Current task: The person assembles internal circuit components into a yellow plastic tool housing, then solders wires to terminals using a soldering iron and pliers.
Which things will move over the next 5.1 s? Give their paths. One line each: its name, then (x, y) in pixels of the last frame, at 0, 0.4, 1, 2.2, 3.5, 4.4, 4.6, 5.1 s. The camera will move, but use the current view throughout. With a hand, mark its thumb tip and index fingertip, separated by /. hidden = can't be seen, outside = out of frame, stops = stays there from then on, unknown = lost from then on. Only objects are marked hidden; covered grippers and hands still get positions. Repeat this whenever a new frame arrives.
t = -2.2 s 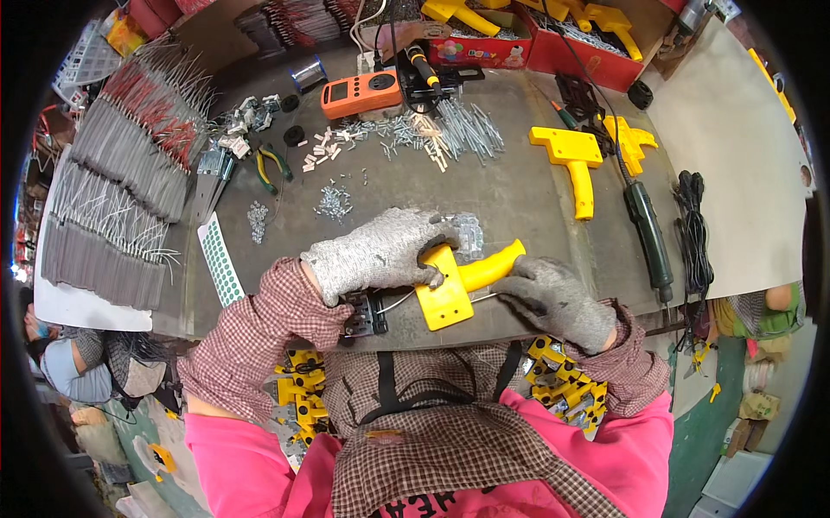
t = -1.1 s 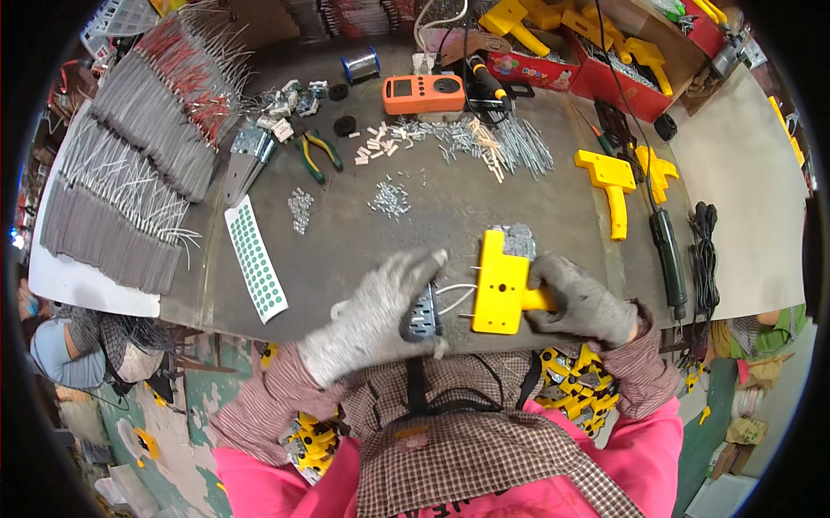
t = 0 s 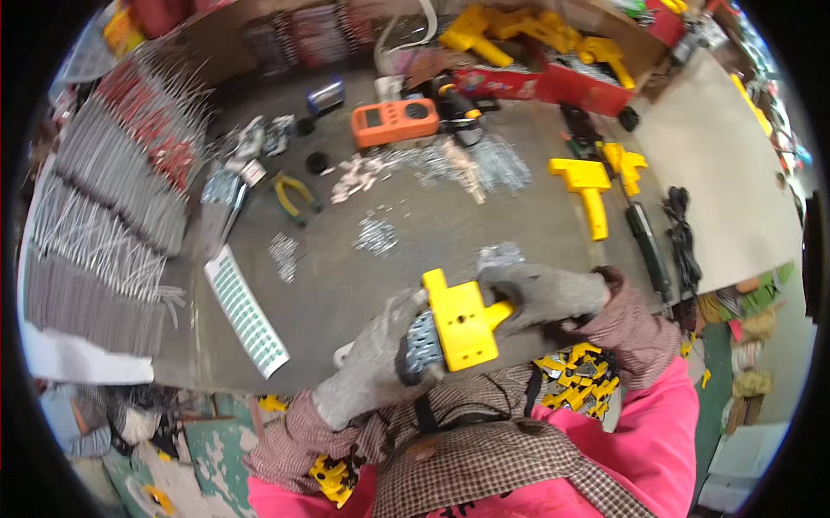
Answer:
metal heating plate with perforated bracket: (418, 343) (408, 356) (408, 346) (379, 352) (406, 356) (384, 351) (384, 351) (384, 343)
dark green electric screwdriver: (648, 249) (634, 228) (567, 248) (562, 256) hidden (575, 266) (573, 283) (580, 293)
left hand: (438, 371)/(421, 296) (431, 374)/(417, 309) (434, 367)/(421, 301) (270, 299)/(266, 280) (412, 339)/(405, 321) (314, 305)/(308, 294) (286, 301)/(280, 284) (411, 373)/(406, 365)
right hand: (494, 344)/(488, 298) (633, 240)/(644, 222) (608, 228)/(590, 212) (599, 233)/(579, 207) unknown

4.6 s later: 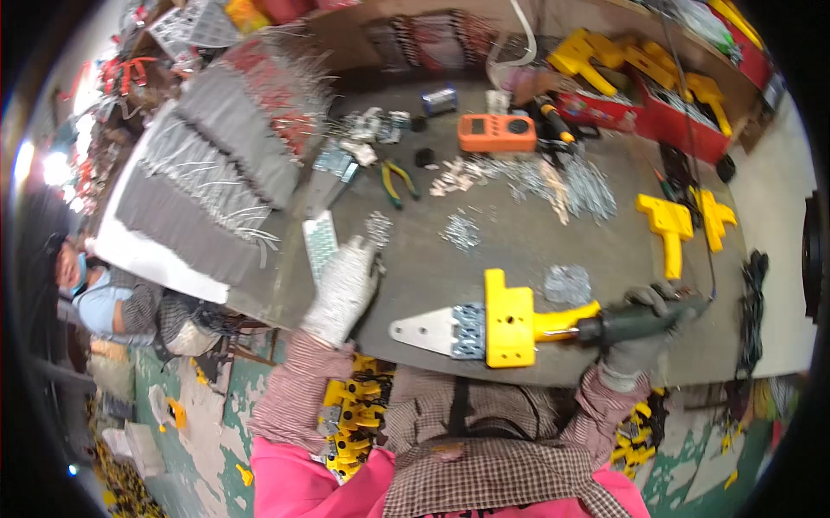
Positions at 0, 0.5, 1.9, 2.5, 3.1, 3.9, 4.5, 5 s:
yellow plastic tool housing: (519, 325) (517, 326) (516, 329) (518, 308) (521, 305) (519, 310) stops
metal heating plate with perforated bracket: (441, 332) (445, 326) (443, 327) (452, 329) (468, 305) (471, 308) (470, 311) (468, 315)
dark green electric screwdriver: (633, 321) (634, 332) (624, 344) (714, 285) (719, 311) stops
left hand: (373, 269)/(372, 253) (460, 363)/(458, 353) (463, 374)/(459, 361) (466, 349)/(452, 308) (461, 313)/(465, 287) (469, 321)/(469, 292) stops
right hand: (689, 313)/(678, 284) (691, 321)/(676, 296) (677, 342)/(657, 322) (710, 300)/(726, 274) outside outside outside outside

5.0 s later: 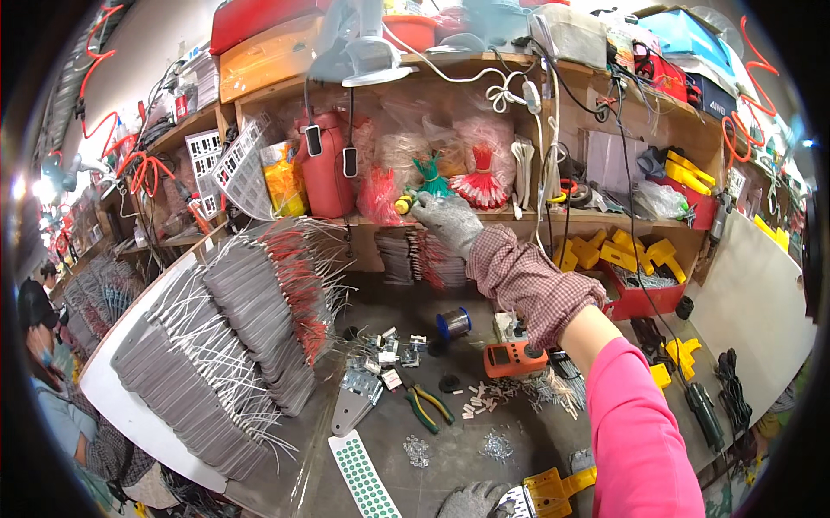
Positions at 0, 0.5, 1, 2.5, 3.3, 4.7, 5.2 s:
yellow plastic tool housing: (554, 492) (554, 495) (555, 496) (544, 506) (542, 502) (549, 499) (551, 500)
left hand: (511, 510)/(505, 488) (507, 512)/(505, 488) (501, 511)/(503, 486) (508, 486)/(505, 461) (517, 492)/(515, 464) (518, 498)/(515, 464) outside/(525, 474)
right hand: (427, 218)/(418, 211) (430, 218)/(423, 204) (438, 251)/(426, 242) (553, 490)/(543, 478) (556, 486)/(542, 478) (564, 485)/(553, 476) (556, 487)/(551, 477)

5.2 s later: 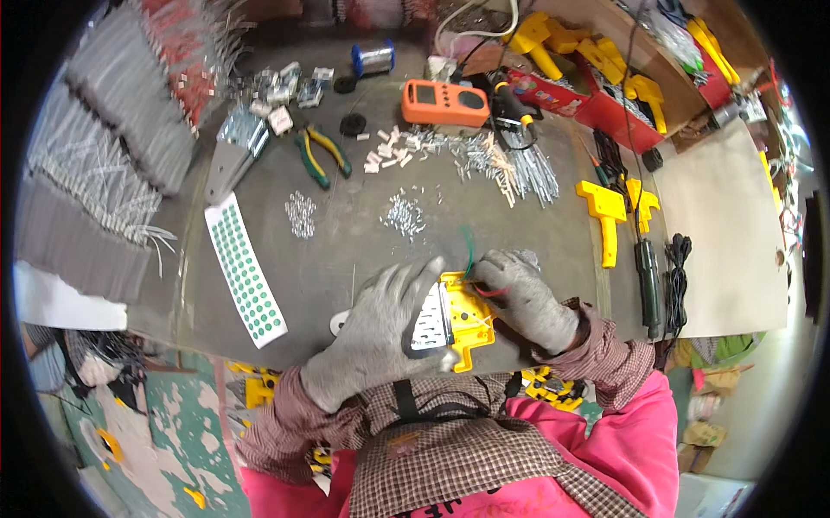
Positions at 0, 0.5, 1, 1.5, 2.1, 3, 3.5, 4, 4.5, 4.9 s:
yellow plastic tool housing: (471, 317) (526, 306) (512, 317) (514, 320) (501, 341) (490, 347) stops
metal heating plate with perforated bracket: (424, 321) (500, 338) (479, 340) (496, 327) (408, 339) (452, 344) stops
red and green indicator wires: (476, 272) hidden hidden hidden (496, 278) (465, 298) (468, 284) (464, 291) (466, 304) (470, 299)
left hand: (439, 339)/(440, 268) (478, 362)/(496, 289) (479, 349)/(473, 297) (502, 321)/(491, 267) (462, 363)/(491, 338) (449, 300)/(421, 243) (452, 293)/(433, 241) (458, 293)/(432, 238) (446, 295)/(428, 236) (439, 296)/(447, 253)
right hand: (478, 297)/(473, 280) (498, 324)/(501, 289) (494, 331)/(491, 293) (502, 311)/(493, 272) (494, 309)/(480, 293) (464, 307)/(462, 302) (482, 289)/(471, 285) (474, 295)/(469, 293) (463, 311)/(463, 288) (460, 312)/(458, 291)

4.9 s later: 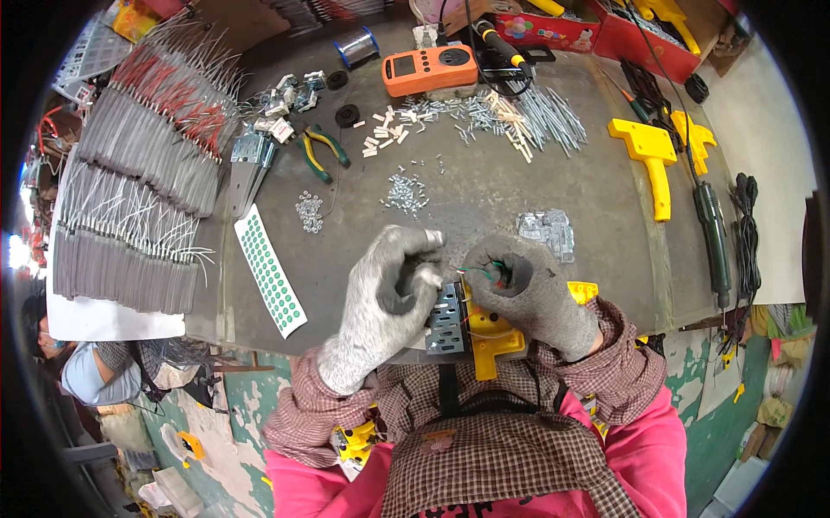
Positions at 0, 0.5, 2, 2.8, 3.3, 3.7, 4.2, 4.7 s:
yellow plastic tool housing: (497, 333) (497, 333) (497, 333) (497, 333) (497, 333) (497, 333) (497, 333) (510, 307)
red and green indicator wires: (482, 273) (486, 272) (492, 274) (478, 278) (475, 279) (473, 274) (477, 277) (442, 266)
small white insulating sleeve: hidden hidden hidden hidden hidden (419, 277) (444, 283) (450, 267)
left hand: (436, 274)/(435, 226) (456, 294)/(443, 273) (459, 285)/(448, 268) (441, 261)/(439, 252) (390, 147)/(382, 135) (422, 284)/(423, 270) (440, 300)/(446, 281) (434, 251)/(423, 269)
right hand: (470, 290)/(469, 266) (472, 288)/(469, 262) (473, 289)/(466, 269) (468, 294)/(466, 276) (470, 299)/(462, 285) (471, 293)/(468, 280) (472, 297)/(470, 274) (516, 310)/(511, 239)

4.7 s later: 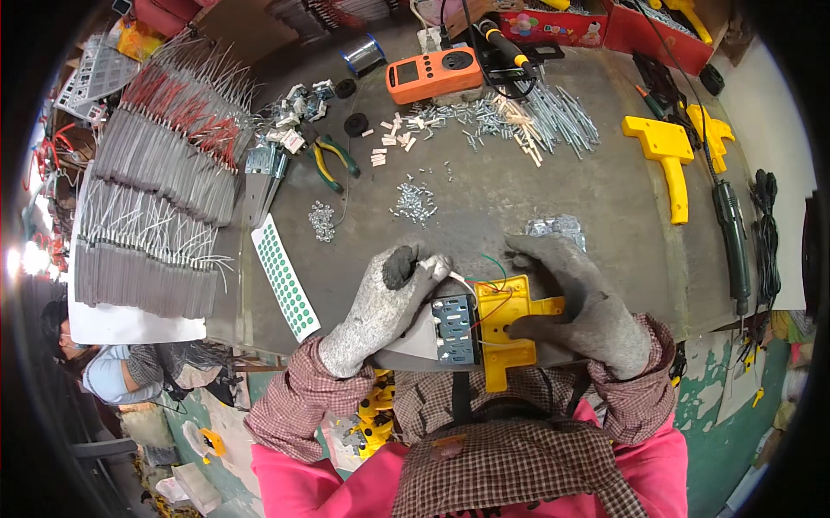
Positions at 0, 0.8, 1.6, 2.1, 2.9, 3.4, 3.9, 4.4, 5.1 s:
yellow plastic tool housing: (514, 320) (482, 301) (496, 297) (468, 323) stops
metal heating plate with perforated bracket: (438, 333) (410, 301) (435, 302) (405, 333) (399, 320) stops
bundled black power cord: (765, 238) (765, 238) (732, 190) (601, 149) (579, 117) (584, 129) stops
small white insulating sleeve: (458, 277) hidden (429, 256) (429, 256) hidden hidden hidden hidden hidden
left hand: (441, 262)/(432, 279) (522, 157)/(524, 147) (417, 279)/(423, 268) (394, 310)/(398, 295) (465, 217)/(472, 197) (428, 193)/(429, 171) (435, 205)/(443, 190) (442, 215)/(448, 204) (452, 226)/(456, 206)
right hand: (522, 321)/(516, 250) (534, 319)/(516, 285) (723, 175)/(708, 160) (633, 315)/(615, 304) (512, 180)/(511, 180) (486, 206)/(482, 204) (493, 225)/(494, 221) (496, 227)/(501, 229) (487, 234)/(487, 231)

